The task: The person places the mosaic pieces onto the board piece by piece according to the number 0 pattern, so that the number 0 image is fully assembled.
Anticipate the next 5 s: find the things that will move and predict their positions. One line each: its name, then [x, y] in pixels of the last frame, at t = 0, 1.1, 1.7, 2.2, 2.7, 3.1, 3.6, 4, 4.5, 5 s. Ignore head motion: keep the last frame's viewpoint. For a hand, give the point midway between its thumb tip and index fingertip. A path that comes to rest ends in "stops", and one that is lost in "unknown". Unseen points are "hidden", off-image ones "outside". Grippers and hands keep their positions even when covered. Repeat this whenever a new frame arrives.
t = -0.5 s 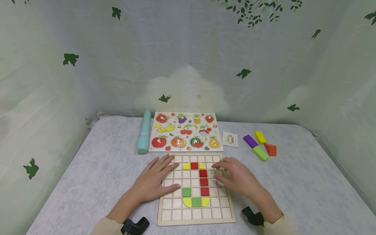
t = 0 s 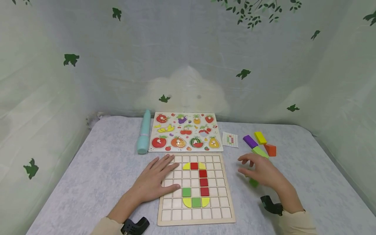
green square mosaic tile: hidden [230, 170] [200, 176] [187, 182] stops
green square mosaic tile: [253, 183] [253, 183] [253, 183] [253, 183] [253, 183] [253, 183] [253, 183] [253, 180] [237, 174] [202, 172]
right hand: [233, 166] [223, 170] [193, 177] [182, 185] [191, 180] [226, 169] [244, 175] [246, 181] [231, 175] [195, 174]

